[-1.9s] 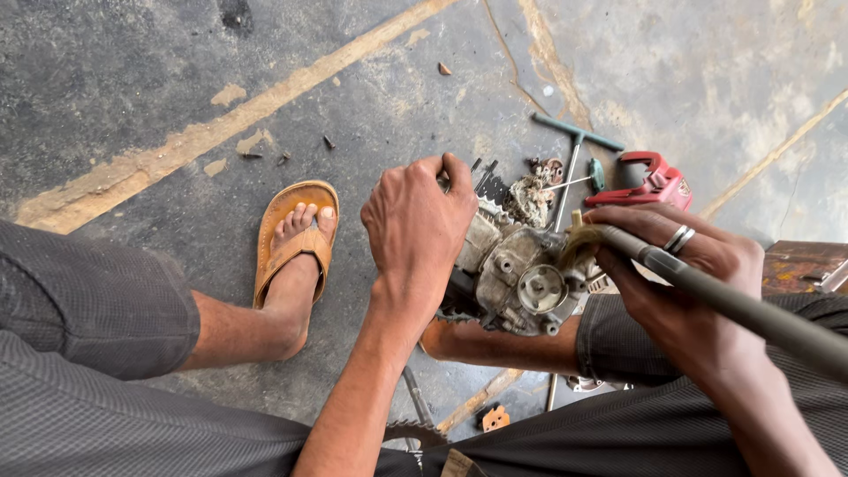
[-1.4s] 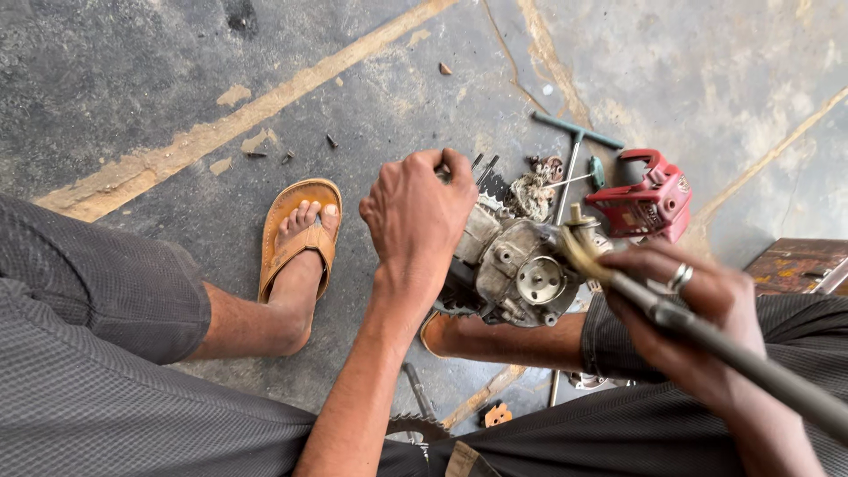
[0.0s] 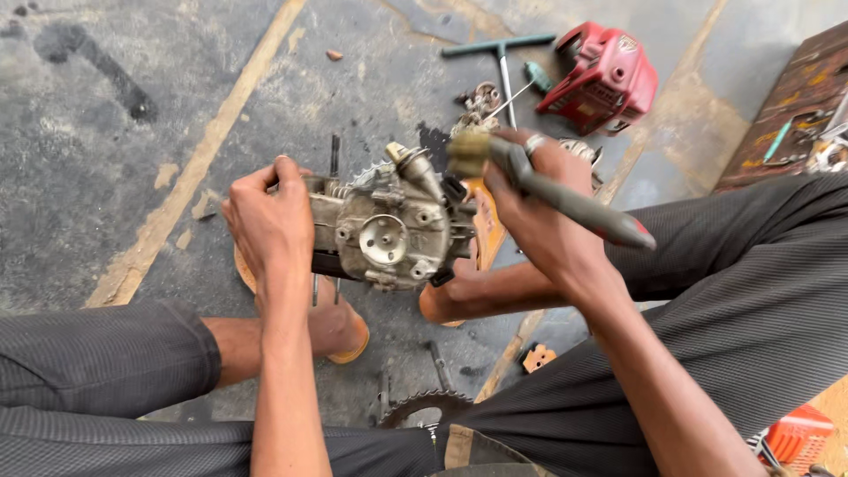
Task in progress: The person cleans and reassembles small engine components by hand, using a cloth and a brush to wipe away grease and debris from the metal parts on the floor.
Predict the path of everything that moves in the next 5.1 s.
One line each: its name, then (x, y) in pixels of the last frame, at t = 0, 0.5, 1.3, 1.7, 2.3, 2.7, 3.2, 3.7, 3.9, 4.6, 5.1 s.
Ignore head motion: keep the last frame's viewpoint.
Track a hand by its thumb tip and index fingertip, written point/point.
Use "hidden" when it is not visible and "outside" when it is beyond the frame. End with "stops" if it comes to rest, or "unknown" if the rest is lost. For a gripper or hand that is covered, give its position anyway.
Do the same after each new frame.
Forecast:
small metal engine block: (382, 232) (375, 238) (376, 243) (377, 243) (377, 247) (377, 241) (377, 246) (374, 246) (374, 252) (383, 252) (386, 253)
paintbrush with dark handle: (546, 189) (552, 268) (493, 361) (579, 317) (460, 375) (491, 362) (548, 336) (534, 245) (532, 231) (527, 197) (557, 258)
right hand: (483, 171)/(476, 143) (482, 252)/(475, 217) (449, 319)/(451, 300) (494, 273)/(490, 249) (476, 307)/(456, 297) (465, 314)/(473, 282) (476, 306)/(473, 276) (471, 234)/(464, 215) (486, 252)/(477, 241) (469, 231)/(456, 225) (506, 289)/(489, 266)

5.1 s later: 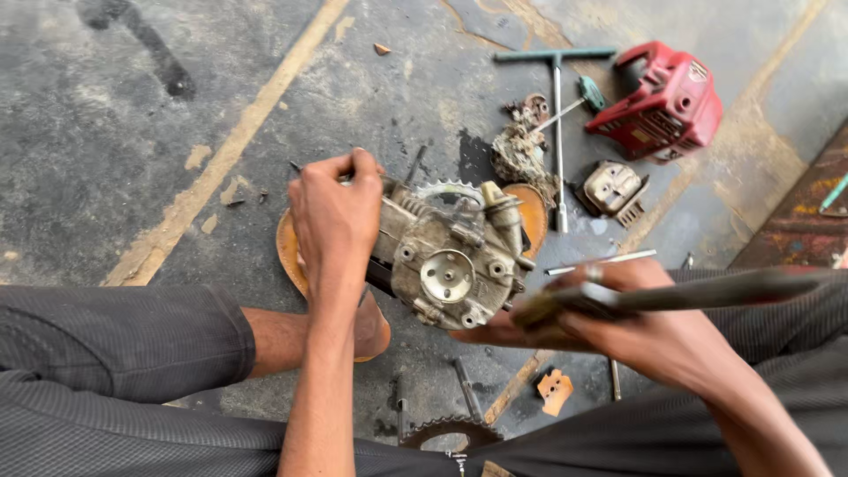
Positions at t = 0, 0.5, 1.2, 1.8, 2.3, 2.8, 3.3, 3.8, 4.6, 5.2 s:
small metal engine block: (443, 257) (442, 252) (441, 247) (432, 255) (433, 243) (435, 248) (447, 236) stops
paintbrush with dark handle: (656, 297) (664, 361) (668, 172) (492, 62) (473, 37) stops
greasy grey rag: (521, 158) (521, 158) (521, 158) (521, 158) (552, 113) (478, 194) (581, 265) (521, 187) (542, 253) (544, 256)
left hand: (359, 154)/(376, 179) (356, 155)/(376, 182) (352, 148)/(366, 170) (351, 151)/(362, 167) (347, 138)/(360, 158) (345, 140)/(358, 179) (348, 140)/(367, 170) (349, 140)/(374, 172) (344, 130)/(360, 154) (348, 142)/(371, 176)
right hand: (566, 308)/(548, 283) (581, 314)/(564, 266) (586, 145)/(584, 110) (498, 108)/(496, 97) (551, 112)/(544, 88) (501, 272)/(458, 197) (602, 278)/(582, 235) (529, 246)/(472, 200) (508, 306)/(497, 262) (531, 299)/(515, 257)

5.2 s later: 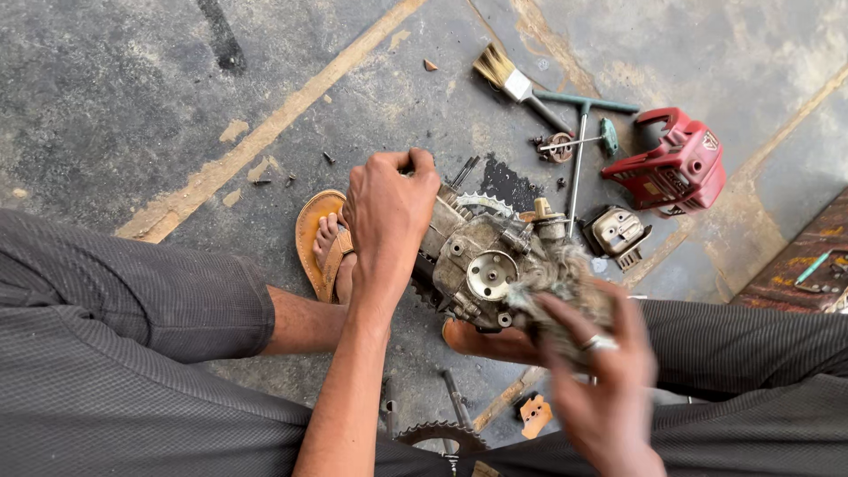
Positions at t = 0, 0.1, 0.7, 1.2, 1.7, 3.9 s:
greasy grey rag: (567, 305) (560, 296) (553, 235) (546, 227) (529, 240) hidden
left hand: (416, 154)/(424, 191) (417, 151)/(425, 187) (419, 156)/(429, 191) (425, 145)/(428, 169) (425, 146)/(434, 185) unknown
right hand: (559, 341)/(555, 300) (538, 347)/(536, 305) (548, 269)/(555, 243) (533, 268)/(541, 191) (546, 255)/(547, 202) (537, 288)/(525, 257)

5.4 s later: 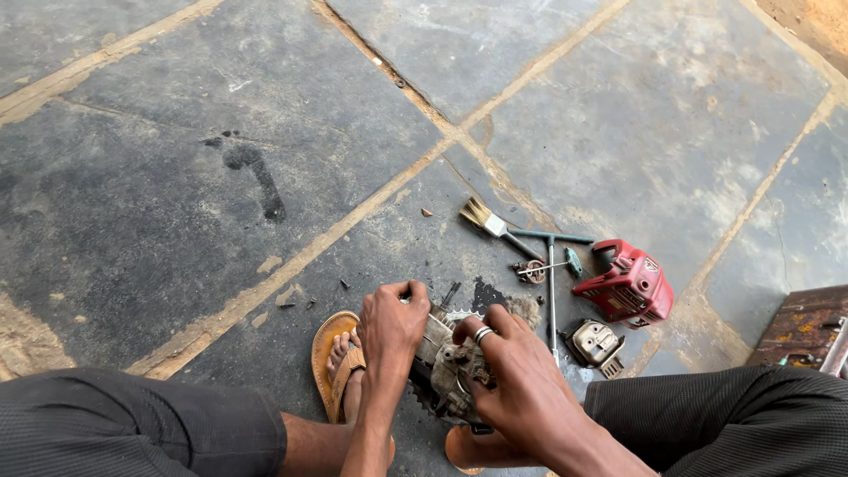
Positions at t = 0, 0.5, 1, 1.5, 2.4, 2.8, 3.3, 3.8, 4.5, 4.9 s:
small metal engine block: (452, 364) (466, 363) (447, 367) (464, 364) (456, 364) (459, 349) (456, 353) (443, 355) (431, 351) (456, 340)
greasy grey rag: (510, 322) (528, 337) (477, 359) (550, 330) (529, 332) (458, 364) (456, 379) (423, 382) hidden hidden
left hand: (415, 285)/(420, 312) (413, 282)/(419, 310) (409, 281)/(417, 301) (408, 280)/(417, 306) (406, 277)/(414, 303) (411, 278)/(413, 295) (415, 286)/(412, 301) (412, 289)/(408, 295) (387, 294)/(387, 302) (429, 301)/(416, 301)
right hand: (480, 381)/(458, 329) (498, 358)/(498, 323) (477, 374)/(458, 339) (564, 281)/(545, 275) (534, 348)/(534, 281) (499, 417)/(460, 373) (457, 411)/(435, 395) (444, 393)/(443, 381) (454, 370)/(446, 356) (465, 358)/(456, 345)

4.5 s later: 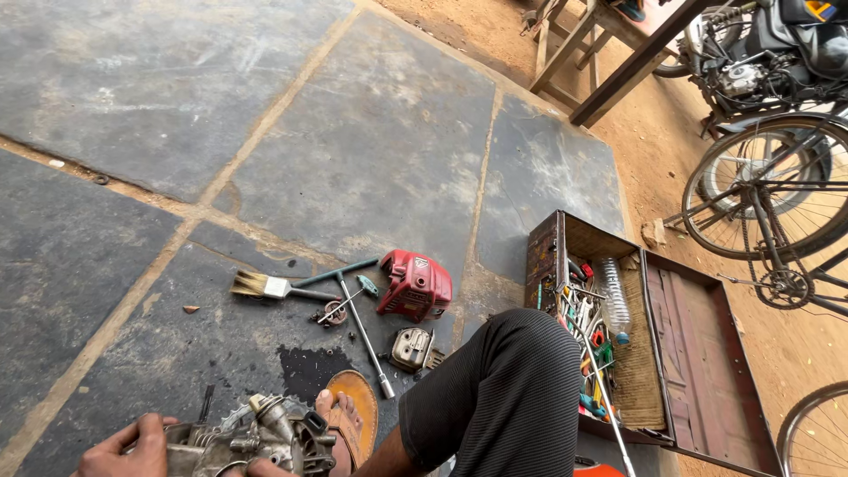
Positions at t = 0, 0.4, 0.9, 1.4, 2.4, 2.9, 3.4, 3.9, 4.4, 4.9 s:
small metal engine block: (245, 447) (250, 427) (244, 427) (196, 447) outside (156, 474) outside outside outside outside
greasy grey rag: hidden hidden (276, 424) (266, 426) (283, 415) (287, 423) (287, 375) (230, 435) outside outside
left hand: (152, 421)/(161, 428) (191, 409)/(179, 415) (301, 427)/(272, 398) (188, 407)/(198, 422) outside/(9, 435) outside (13, 436)/outside outside outside outside
right hand: outside/(214, 470) (222, 466)/(213, 454) (254, 424)/(248, 402) (246, 428)/(273, 416) (240, 401)/(280, 370) (248, 393)/(272, 372) (258, 377)/(283, 340) outside/(242, 385) outside outside

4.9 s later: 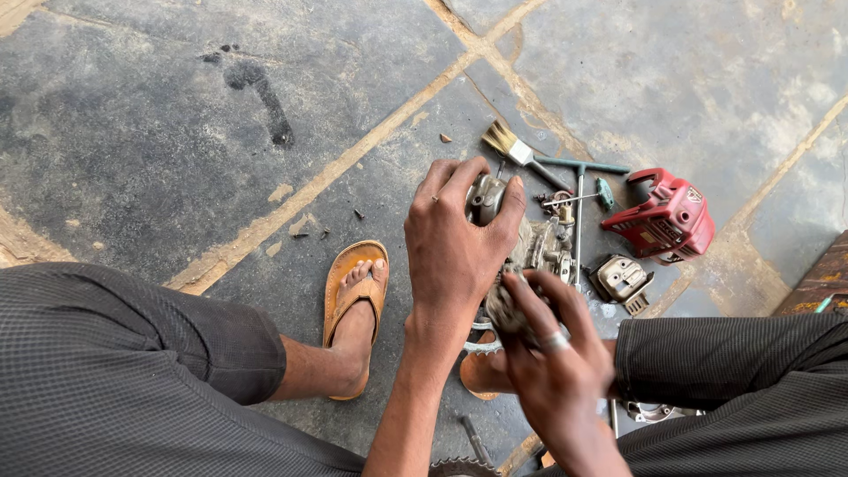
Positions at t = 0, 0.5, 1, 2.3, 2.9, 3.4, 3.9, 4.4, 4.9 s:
small metal engine block: (530, 245) (527, 249) (530, 255) (532, 264) (532, 257) (536, 258) (533, 255) (533, 250) (522, 276)
greasy grey rag: (511, 305) (520, 319) (603, 337) (529, 371) (539, 329) (534, 332) (555, 312) (540, 315) (629, 314)
left hand: (517, 181)/(486, 167) (517, 177)/(488, 171) (525, 188)/(494, 170) (537, 198)/(508, 177) (529, 198)/(506, 177) (530, 198)/(506, 177) (535, 202)/(513, 183) (533, 191)/(509, 172) (534, 227)/(514, 200)
right hand: (501, 327)/(518, 284) (506, 343)/(516, 293) (598, 333)/(608, 305) (517, 384)/(527, 344) (511, 334)/(538, 285) (522, 357)/(531, 299) (540, 318)/(559, 288) (521, 333)/(537, 285) (630, 320)/(643, 285)

